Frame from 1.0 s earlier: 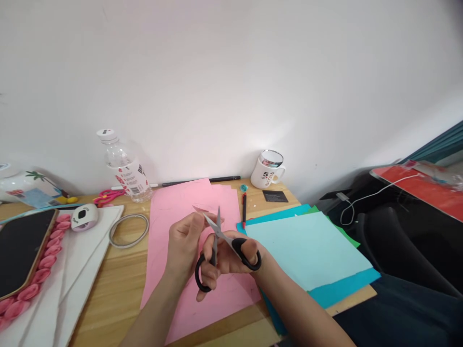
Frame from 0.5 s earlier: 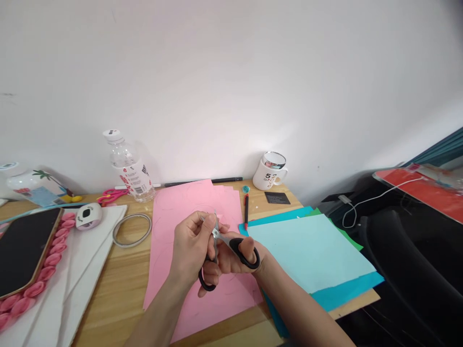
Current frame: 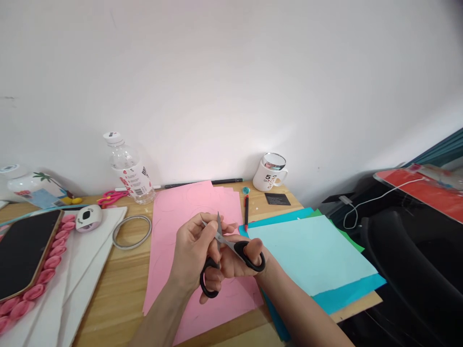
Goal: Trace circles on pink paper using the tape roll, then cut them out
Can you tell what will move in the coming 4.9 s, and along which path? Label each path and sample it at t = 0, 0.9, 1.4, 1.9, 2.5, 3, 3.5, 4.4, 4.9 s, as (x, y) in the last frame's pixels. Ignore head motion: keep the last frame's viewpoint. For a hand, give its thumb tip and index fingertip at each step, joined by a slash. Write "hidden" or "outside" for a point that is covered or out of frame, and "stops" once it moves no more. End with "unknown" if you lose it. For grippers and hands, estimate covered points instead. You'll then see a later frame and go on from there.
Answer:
black-handled scissors: (221, 243) (218, 248) (219, 246) (224, 249) (228, 249) stops
small pink paper cutout: (216, 224) (204, 221) (214, 224) (220, 227) (219, 225) (221, 227) (220, 224) (220, 223) (219, 230)
left hand: (220, 219)/(221, 224) (204, 207)/(204, 224) (223, 218)/(215, 229) (229, 223)/(216, 218) (222, 220)/(216, 216) (228, 222)/(215, 214) (223, 218)/(215, 210) (215, 220)/(222, 229) (216, 226)/(219, 243)
right hand: (260, 239)/(218, 263) (256, 248)/(212, 260) (259, 244)/(214, 266) (269, 242)/(217, 268) (282, 250)/(228, 266) (279, 247)/(219, 262) unknown

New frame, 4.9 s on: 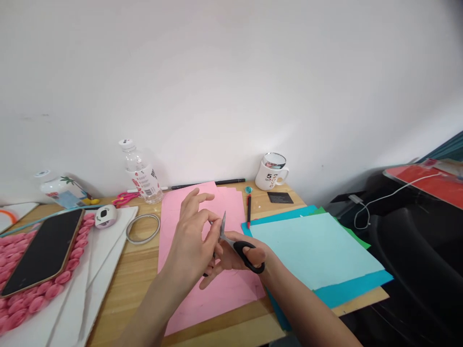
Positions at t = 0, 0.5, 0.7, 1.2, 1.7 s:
black-handled scissors: (226, 241) (223, 235) (213, 227) stops
small pink paper cutout: (219, 223) (196, 205) (186, 213) (204, 215) (201, 215)
left hand: (216, 219)/(219, 234) (196, 205)/(195, 206) (183, 208)/(182, 215) (206, 215)/(202, 227) (205, 216)/(198, 232)
right hand: (264, 254)/(218, 254) (233, 269)/(206, 242) (199, 243)/(202, 212) (215, 233)/(205, 212) (213, 234)/(202, 214)

